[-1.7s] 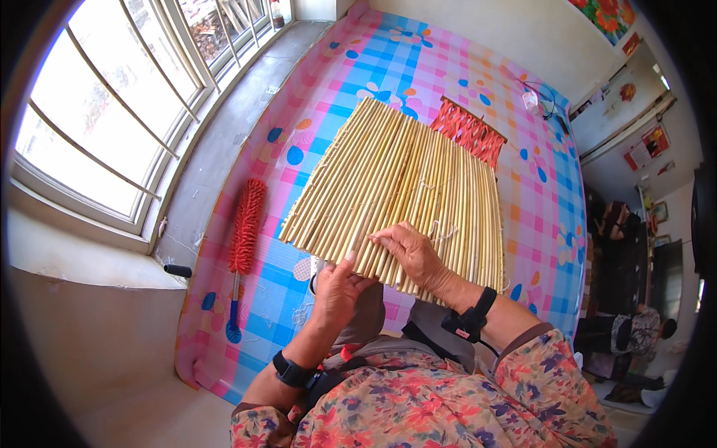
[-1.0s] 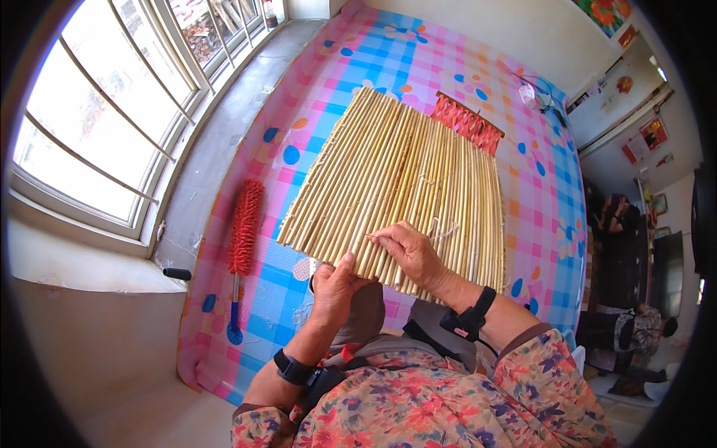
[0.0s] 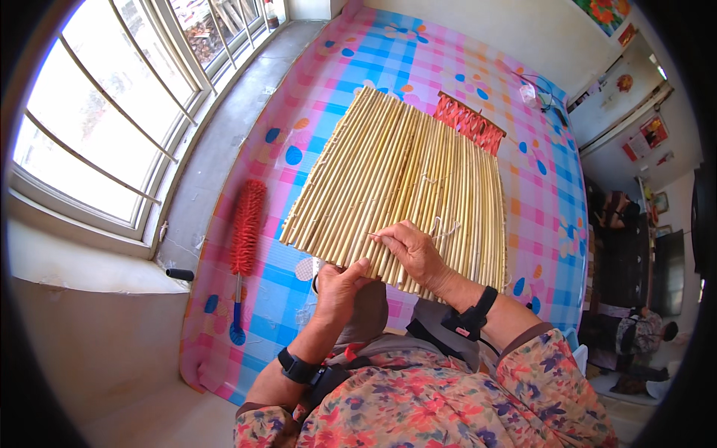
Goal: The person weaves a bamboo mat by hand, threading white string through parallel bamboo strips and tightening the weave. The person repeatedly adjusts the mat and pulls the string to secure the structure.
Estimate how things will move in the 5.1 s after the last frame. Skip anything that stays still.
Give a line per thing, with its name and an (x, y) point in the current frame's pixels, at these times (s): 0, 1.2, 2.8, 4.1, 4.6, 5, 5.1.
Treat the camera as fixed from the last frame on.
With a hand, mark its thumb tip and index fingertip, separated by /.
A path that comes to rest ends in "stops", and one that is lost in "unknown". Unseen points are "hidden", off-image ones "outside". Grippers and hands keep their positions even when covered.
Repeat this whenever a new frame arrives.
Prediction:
bamboo mat: (403, 188) (405, 190) (411, 191) (423, 216) (418, 226) (400, 229) (398, 229)
needle with white string: (441, 231) (440, 228) (445, 230) (458, 230) (449, 255) (439, 257) (438, 257)
left hand: (364, 259)/(362, 248) (396, 271)/(399, 272) (393, 290)/(394, 286) (397, 272)/(408, 255) (388, 312)/(399, 296) (382, 317)/(391, 302) (383, 317)/(390, 303)
right hand: (383, 239)/(379, 236) (380, 235)/(376, 233) (411, 254)/(406, 246) (468, 247)/(461, 242) (450, 307)/(435, 297) (449, 311)/(432, 305) (449, 311)/(433, 306)

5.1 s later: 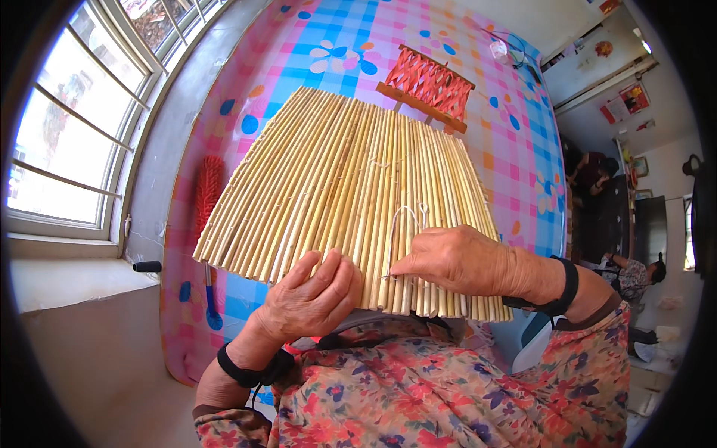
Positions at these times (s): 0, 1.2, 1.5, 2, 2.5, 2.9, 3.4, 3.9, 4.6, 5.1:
bamboo mat: (353, 188) (353, 196) (338, 210) (372, 242) (362, 216) (364, 214) (347, 209) (338, 200) (326, 193) (322, 192)
needle with white string: (401, 217) (403, 221) (397, 216) (390, 208) (383, 202) (389, 195) (383, 197) (385, 196) hidden hidden
left hand: (345, 289)/(352, 273) (346, 295)/(355, 276) (345, 301)/(354, 284) (362, 229)/(362, 225) (354, 201)/(356, 196) (359, 191)/(358, 187) (345, 196)/(349, 186) (343, 196)/(348, 185) (340, 203)/(343, 190) (338, 203)/(338, 192)
right hand: (419, 277)/(400, 273) (424, 276)/(422, 271) (408, 283)/(410, 281) (414, 226)/(405, 224) (399, 200)/(389, 200) (402, 196)/(391, 193) (397, 194)/(385, 191) (405, 192)/(386, 190) (399, 195)/(379, 195) (394, 195)/(373, 197)

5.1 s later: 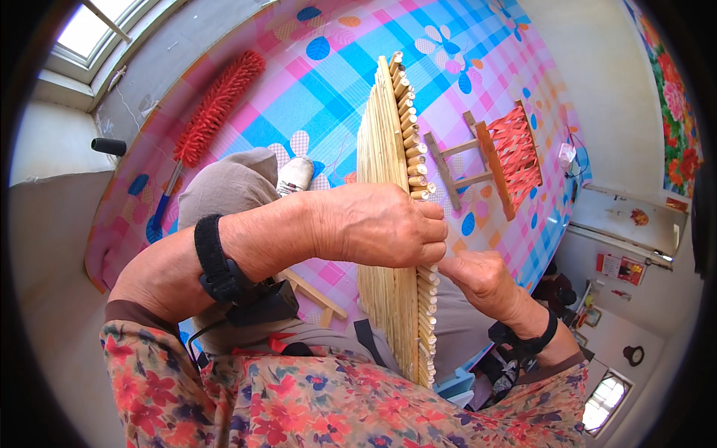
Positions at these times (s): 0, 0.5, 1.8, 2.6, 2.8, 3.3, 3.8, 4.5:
bamboo mat: (394, 230) (393, 223) (419, 225) (454, 256) (470, 260) (461, 268) (445, 257) (441, 207)
needle with white string: hidden hidden hidden hidden hidden (465, 250) (428, 241) (414, 290)
left hand: (405, 256)/(415, 246) (405, 253)/(410, 244) (429, 252)/(438, 244) (453, 240)/(457, 238) (471, 244)/(473, 246) (461, 255)/(463, 236) (431, 244)/(426, 226) (404, 191)/(394, 171)
right hand: (450, 272)/(434, 264) (434, 267)/(428, 262) (444, 270)/(441, 255) (500, 361)/(500, 353) (452, 320)/(446, 313) (459, 251)/(447, 244) (425, 241)/(421, 237) (428, 367)/(427, 366)

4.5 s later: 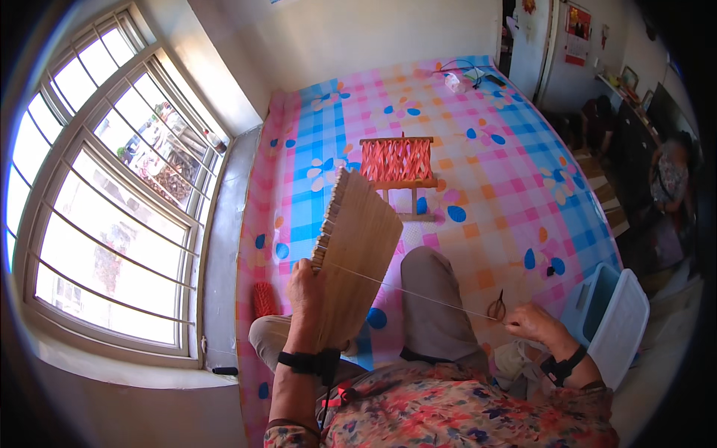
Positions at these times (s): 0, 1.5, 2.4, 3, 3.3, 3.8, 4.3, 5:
bamboo mat: (353, 252) (377, 244) (376, 251) (378, 255) (378, 257) (373, 239) (329, 241) (319, 253)
needle with white string: (420, 296) hidden (396, 262) (445, 279) (461, 270) (464, 234) (296, 312) (285, 322)
left hand: (323, 269)/(311, 268) (339, 267)/(332, 255) (350, 273)/(343, 272) (351, 273)/(338, 268) (353, 272)/(339, 268) (335, 277)/(323, 272) (287, 316)/(281, 300) (289, 334)/(280, 317)
right hand: (506, 323)/(508, 323) (349, 269)/(349, 286) (421, 263)/(414, 271) (533, 292)/(530, 290) (560, 271)/(559, 270) (601, 191)/(594, 191) (334, 301)/(325, 292) (302, 326)/(289, 318)

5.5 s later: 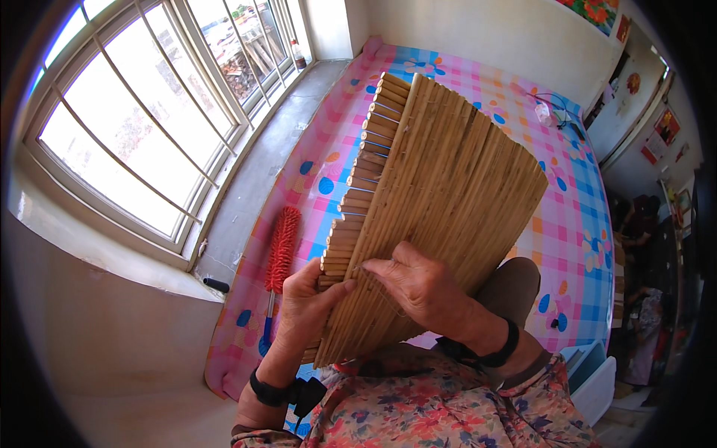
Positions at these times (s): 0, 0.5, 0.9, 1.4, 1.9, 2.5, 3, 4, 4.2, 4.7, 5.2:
bamboo mat: (431, 206) (435, 207) (455, 211) (457, 278) (458, 280) (462, 277) (466, 274) (466, 269) (466, 265) (469, 269) (470, 271)
needle with white string: (360, 268) (365, 273) (412, 290) (454, 303) hidden hidden hidden hidden hidden hidden hidden
right hand: (382, 281)/(369, 266) (390, 285)/(375, 269) (426, 292)/(412, 279) (461, 310)/(458, 298) (464, 337)/(462, 326) (472, 343)/(469, 324) (475, 338)/(472, 320) (476, 328)/(469, 313) (476, 308)/(473, 301) (477, 300)/(475, 300) (476, 291)/(468, 292)

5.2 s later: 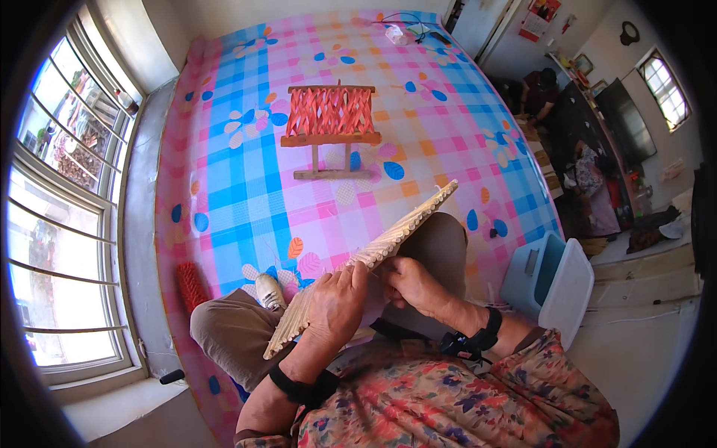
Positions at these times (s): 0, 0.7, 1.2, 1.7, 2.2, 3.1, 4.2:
bamboo mat: (361, 260) (359, 259) (287, 270) (271, 309) (255, 298) (258, 303) (241, 304)
needle with white string: hidden hidden hidden (284, 300) (264, 310) (257, 273) (251, 288)
left hand: (356, 286)/(358, 270) (354, 279)/(353, 269) (307, 292)/(312, 281) (275, 331)/(280, 316) (262, 333)/(263, 320) (259, 335)/(258, 324) (262, 333)/(257, 320)
right hand: (380, 271)/(373, 275) (371, 258)/(360, 254) (422, 273)/(414, 271) (299, 297)/(300, 302) (265, 311)/(275, 316) (261, 197)/(256, 219) (270, 317)/(271, 315)

